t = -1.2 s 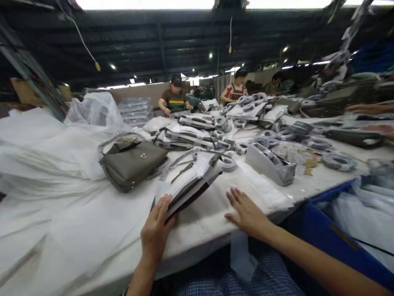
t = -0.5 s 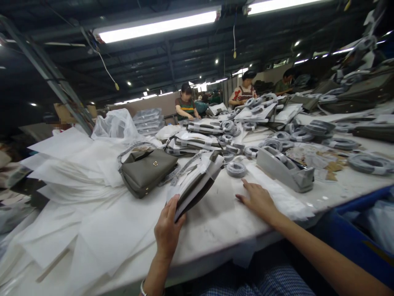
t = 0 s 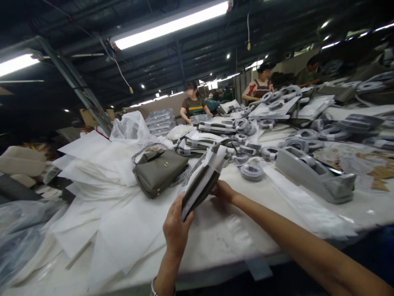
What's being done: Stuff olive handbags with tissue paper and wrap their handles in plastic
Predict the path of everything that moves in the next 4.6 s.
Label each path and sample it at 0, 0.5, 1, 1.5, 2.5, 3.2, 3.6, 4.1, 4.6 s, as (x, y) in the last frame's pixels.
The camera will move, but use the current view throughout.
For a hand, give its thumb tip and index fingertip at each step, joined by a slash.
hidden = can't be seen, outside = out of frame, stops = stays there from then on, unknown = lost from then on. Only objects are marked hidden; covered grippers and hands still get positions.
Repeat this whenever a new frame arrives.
olive handbag wrapped in white sheet: (202, 181) (218, 176) (240, 209) (237, 202) stops
left hand: (188, 209)/(182, 193) (200, 208)/(196, 192) (237, 239)/(244, 228) (233, 234)/(240, 224) (229, 235)/(234, 223) (228, 237)/(227, 225) stops
right hand: (205, 188)/(204, 181) (221, 233)/(216, 214) (234, 198)/(228, 197) (203, 183)/(204, 181) (209, 200)/(209, 200) (226, 215)/(211, 201) (219, 210)/(216, 214) (212, 195)/(212, 197) (235, 220)/(225, 226)

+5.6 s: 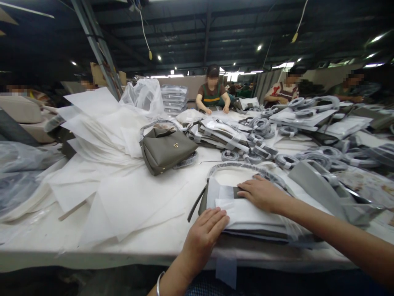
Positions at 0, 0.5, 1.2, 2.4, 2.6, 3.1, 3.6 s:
small translucent wrapping strip: (226, 269) (226, 269) (226, 269) (227, 282) (227, 284) (237, 236) (228, 217)
right hand: (239, 192)/(239, 191) (217, 185)/(222, 193) (225, 191)/(215, 184) (239, 281)/(222, 274) outside/(221, 290) (249, 235)/(233, 231) (225, 207)/(226, 208)

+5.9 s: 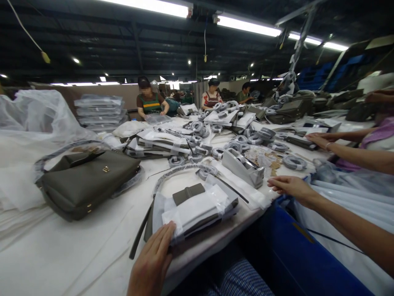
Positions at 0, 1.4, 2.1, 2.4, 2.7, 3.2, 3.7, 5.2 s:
olive handbag wrapped in white sheet: (194, 208) (191, 212) (193, 208) (194, 210) (193, 210) (194, 211) (194, 211) (167, 196)
left hand: (161, 248)/(174, 226) (167, 240)/(172, 231) (164, 243)/(175, 231) (161, 245)/(174, 230) (160, 250)/(175, 230) (162, 251)/(176, 231) (163, 252)/(177, 233) (129, 209)/(97, 180)
right hand: (271, 179)/(269, 184) (174, 216)/(176, 214) (169, 213)/(173, 200) (164, 204)/(168, 200) (163, 195)/(171, 198) (162, 201)/(167, 200) (163, 202)/(167, 200) (210, 178)/(207, 175)

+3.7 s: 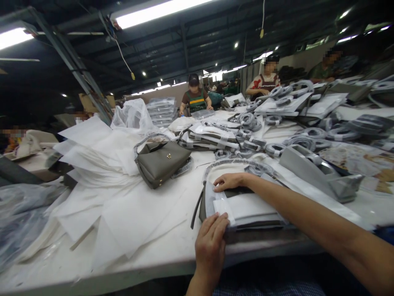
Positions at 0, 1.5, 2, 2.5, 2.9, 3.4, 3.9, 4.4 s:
olive handbag wrapped in white sheet: (245, 207) (224, 186) (239, 182) (258, 176) (279, 170) (264, 183) (262, 178) (263, 178)
coiled strap wrapped in plastic: (255, 169) (261, 172) (331, 184) (320, 194) (274, 169) (247, 159) (248, 141) (245, 140)
left hand: (216, 233)/(229, 222) (196, 189)/(174, 163) unknown
right hand: (213, 191)/(215, 190) (264, 177)/(260, 173) (341, 184)/(321, 188) (332, 202)/(320, 195) (289, 181)/(280, 167) (264, 172)/(253, 161) (254, 158)/(243, 148) (249, 156)/(238, 144)

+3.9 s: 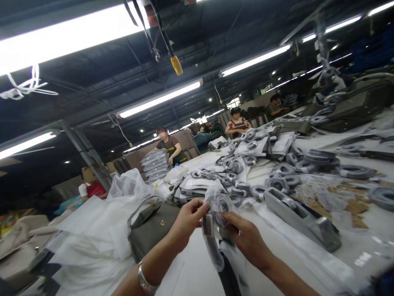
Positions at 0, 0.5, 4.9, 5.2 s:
olive handbag wrapped in white sheet: (227, 259) (227, 259) (219, 244) (210, 277)
coiled strap wrapped in plastic: (222, 206) (219, 205) (218, 205) (213, 208)
left hand: (212, 203)/(207, 210) (212, 204)/(216, 214) (212, 223)/(213, 217) (213, 220)/(218, 217)
right hand: (227, 226)/(216, 217) (222, 225)/(211, 215) (213, 223)/(210, 229) (211, 218)/(211, 226)

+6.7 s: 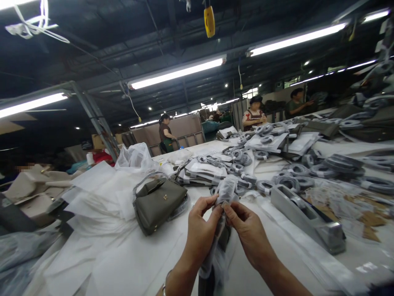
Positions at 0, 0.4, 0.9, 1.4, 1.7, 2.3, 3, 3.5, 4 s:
olive handbag wrapped in white sheet: (219, 259) (224, 251) (221, 259) (220, 255) (220, 243) (221, 238) (227, 243) (230, 262) (220, 254)
coiled strap wrapped in plastic: (227, 192) (227, 193) (226, 195) (225, 193) (224, 193) (226, 196) (225, 199) (227, 196) (222, 202)
left hand: (223, 205)/(221, 197) (219, 206)/(221, 196) (216, 209)/(215, 200) (215, 207)/(215, 201) (212, 204)/(215, 205) (216, 205)/(215, 203) (216, 215)/(220, 209) (219, 226)/(220, 206) (213, 219)/(216, 207)
right hand: (224, 205)/(219, 202) (221, 208)/(222, 211) (220, 211)/(216, 207) (219, 208)/(218, 211) (218, 209)/(217, 212) (220, 212)/(217, 214) (221, 214)/(217, 215) (221, 212)/(219, 218) (218, 213)/(219, 226)

